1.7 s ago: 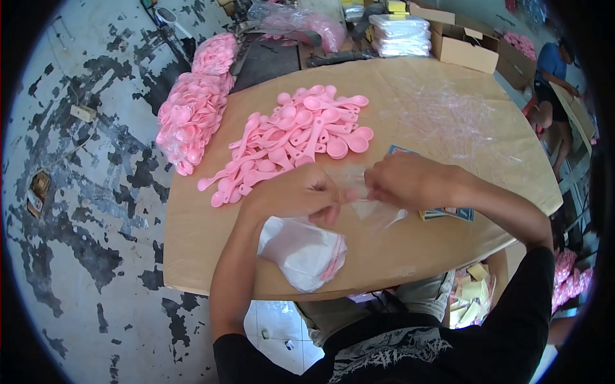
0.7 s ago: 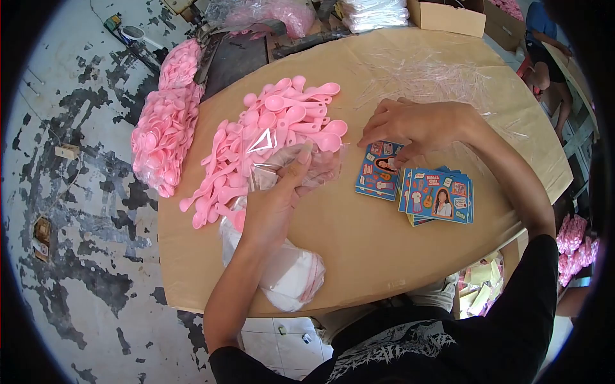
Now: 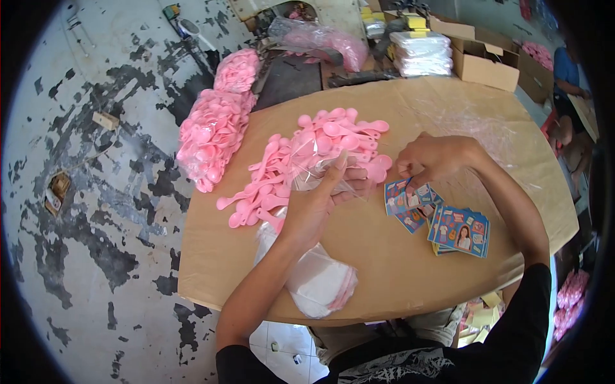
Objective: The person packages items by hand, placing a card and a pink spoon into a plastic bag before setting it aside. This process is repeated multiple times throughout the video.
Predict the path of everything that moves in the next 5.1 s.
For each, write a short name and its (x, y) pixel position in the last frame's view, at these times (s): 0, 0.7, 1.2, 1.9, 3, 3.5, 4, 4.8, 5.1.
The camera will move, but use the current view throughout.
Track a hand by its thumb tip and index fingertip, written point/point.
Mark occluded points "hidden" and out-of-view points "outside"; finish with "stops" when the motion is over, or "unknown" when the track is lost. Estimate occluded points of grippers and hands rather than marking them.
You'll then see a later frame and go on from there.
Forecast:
clear plastic bag: (322, 165) (311, 129) (323, 159) (309, 158) (212, 182) (195, 182) (209, 164) (411, 154) (379, 201)
blue printed card with yellow back: (408, 195) (358, 148) (362, 154) (361, 140) (193, 183) (200, 172) (206, 162) (402, 170) (385, 229)
pink plastic spoon: hidden hidden hidden hidden (270, 233) (271, 232) (344, 110) (408, 156) (378, 197)
left hand: (339, 162)/(351, 159) (294, 147)/(338, 148) (330, 160)/(339, 146) (312, 147)/(330, 140) (233, 147)/(230, 120) (242, 142)/(235, 118) (234, 136)/(230, 118) (358, 188)/(342, 137) (394, 224)/(395, 194)
right hand: (412, 196)/(412, 179) (388, 147)/(368, 132) (380, 176)/(359, 162) (374, 147)/(370, 153) (318, 190)/(311, 195) (277, 219)/(261, 222) (370, 110)/(363, 111) (402, 117)/(414, 127) (376, 142)/(370, 134)

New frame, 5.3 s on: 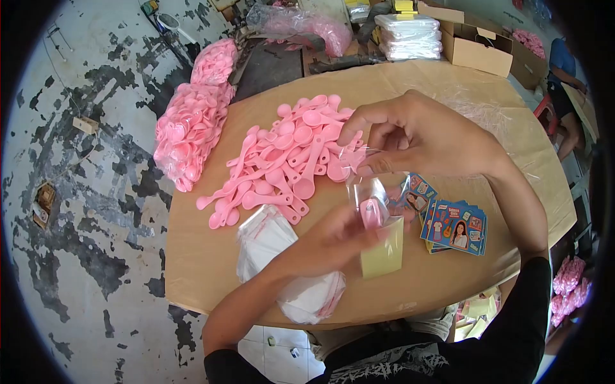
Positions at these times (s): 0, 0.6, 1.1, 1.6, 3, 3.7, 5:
clear plastic bag: (378, 219) (371, 230) (366, 206) (349, 181) (344, 195) (467, 346) hidden
blue printed card with yellow back: (381, 247) (370, 257) (371, 229) (354, 209) (345, 202) (469, 346) hidden
pink plastic spoon: (372, 215) (361, 220) (352, 198) (337, 178) (331, 172) hidden hidden
left hand: (386, 218)/(396, 192) (350, 194)/(359, 175) (329, 167)/(346, 154) (318, 156)/(335, 144) (327, 184)/(315, 180) (310, 162)/(311, 152) (308, 296)/(314, 291)
right hand: (369, 175)/(355, 152) (367, 177)/(368, 165) (424, 100)/(415, 97) (366, 161)/(354, 155) (376, 147)/(357, 154) (456, 226)/(447, 208) (337, 250)/(338, 253)

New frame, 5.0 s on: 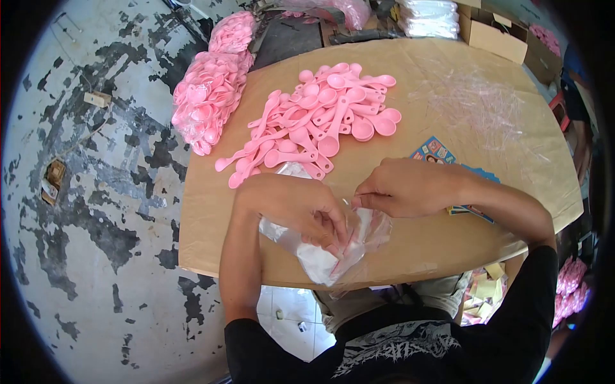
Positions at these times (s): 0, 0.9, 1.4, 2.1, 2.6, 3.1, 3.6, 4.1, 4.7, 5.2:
clear plastic bag: (341, 230) (348, 122) (323, 74) (328, 79) (310, 76) (289, 71) (277, 84) (323, 106) stops
blue printed card with yellow back: (476, 192) (476, 193) (408, 106) (355, 100) (357, 104) (365, 118) (363, 114) (349, 109) (286, 114) (286, 110)
left hand: (335, 248)/(340, 245) (353, 116)/(377, 106) (307, 102)/(331, 89) (306, 98)/(319, 75) (303, 99)/(322, 78) (313, 95)/(342, 80) (345, 110)/(361, 93) (309, 94)/(313, 65) (333, 107)/(303, 75) (312, 98)/(298, 78)
right hand: (365, 201)/(365, 206) (479, 185)/(481, 169) (416, 97)/(413, 104) (368, 97)/(360, 95) (372, 99)/(364, 98) (372, 111)/(370, 115) (366, 112)/(361, 116) (360, 111)/(358, 113) (401, 35)/(380, 75) (396, 124)/(380, 116)

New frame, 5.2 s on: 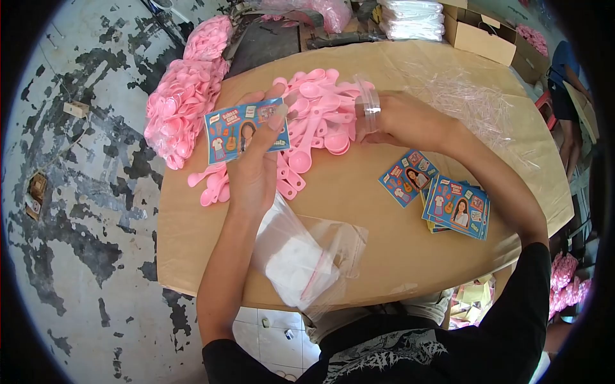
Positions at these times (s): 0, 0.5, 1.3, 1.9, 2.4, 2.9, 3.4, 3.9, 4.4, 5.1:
clear plastic bag: (291, 120) (284, 117) (287, 121) (264, 112) (307, 131) (393, 105) (378, 167) (374, 195) (363, 190) (364, 172)
blue printed card with yellow back: (247, 130) (244, 129) (246, 130) (226, 127) (269, 144) (367, 124) (387, 202) (381, 225) (364, 225) (364, 207)
pink plastic spoon: (356, 149) (361, 156) (367, 193) (362, 79) (342, 125) (400, 102) (368, 156) (371, 187) (359, 188) (358, 167)
left hand: (274, 116)/(260, 92) (267, 114)/(257, 91) (269, 118)/(261, 93) (239, 109)/(235, 88) (278, 128)/(292, 98) (271, 117)/(287, 99) (384, 202)/(386, 167) (349, 149)/(364, 138) (343, 149)/(363, 138) (341, 142)/(361, 130)
right hand: (372, 137)/(355, 129) (379, 164)/(373, 158) (375, 176)/(362, 171) (383, 75)/(377, 77) (363, 141)/(351, 107) (418, 53)/(418, 51) (375, 98)/(366, 92) (366, 139)/(358, 122) (382, 103)/(394, 100) (385, 176)/(377, 154)

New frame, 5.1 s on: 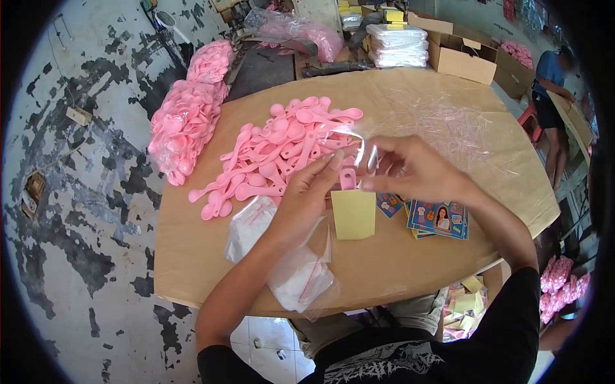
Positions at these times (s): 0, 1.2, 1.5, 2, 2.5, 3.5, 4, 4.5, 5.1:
clear plastic bag: (353, 184) (361, 188) (362, 190) (363, 197) (466, 261) hidden hidden hidden hidden
blue printed card with yellow back: (354, 214) (361, 200) (362, 196) (363, 206) (468, 265) hidden hidden hidden hidden
clear plastic bag: hidden hidden hidden hidden (270, 253) (334, 165) (325, 171) (243, 140) (236, 150)
blue printed card with yellow back: (439, 217) (439, 217) (439, 217) (439, 217) (439, 217) (439, 217) (439, 213) (427, 164) (341, 159)
clear plastic bag: (309, 245) (309, 245) (309, 245) (309, 245) (309, 245) (360, 202) (352, 212) (342, 239) (342, 239)
left hand: (333, 159)/(350, 150) (344, 168)/(354, 154) (338, 170)/(349, 165) (347, 184)/(343, 179) (278, 182)/(279, 164) (346, 171)/(357, 162) (356, 198)/(338, 188) (263, 131)/(275, 124) (288, 147)/(293, 134)
right hand: (371, 186)/(364, 169) (375, 165)/(361, 159) (389, 164)/(368, 162) (400, 165)/(383, 171) (457, 225)/(441, 218) (385, 192)/(389, 203) (441, 215)/(441, 193) (426, 164)/(423, 161) (337, 156)/(325, 153)

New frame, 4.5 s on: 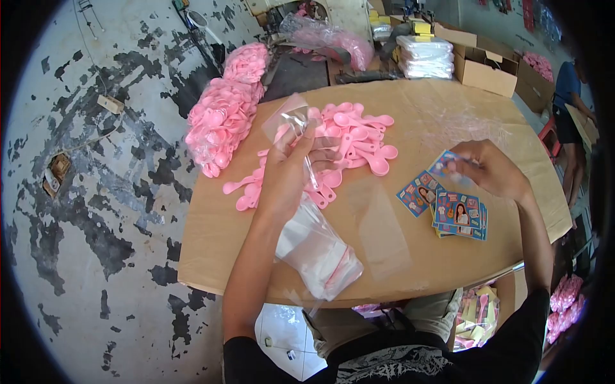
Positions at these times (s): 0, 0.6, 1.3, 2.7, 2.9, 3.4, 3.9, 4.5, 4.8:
clear plastic bag: (293, 134) (286, 143) (356, 163) (331, 152) (329, 151) (337, 152) (344, 160) (388, 169) (393, 177)
blue printed card with yellow back: (452, 168) (377, 158) (354, 170) (311, 153) (306, 153) (317, 156) (328, 163) (382, 186) (388, 217)
pink plastic spoon: hidden hidden hidden (404, 133) (400, 127) (373, 145) (381, 164) (391, 170) (404, 184)
left hand: (313, 127)/(321, 123) (334, 143)/(337, 133) (331, 144)/(333, 117) (334, 146)/(324, 128) (325, 143)/(315, 124) (338, 150)/(326, 131) (359, 169)/(342, 133) (402, 202)/(390, 161) (397, 199)/(399, 176)
right hand: (451, 166)/(448, 164) (377, 154)/(366, 151) (373, 175)/(362, 167) (399, 135)/(406, 136) (398, 134)/(406, 121) (394, 152)/(383, 140) (394, 150)/(387, 155) (401, 138)/(394, 143) (398, 145)/(384, 128)

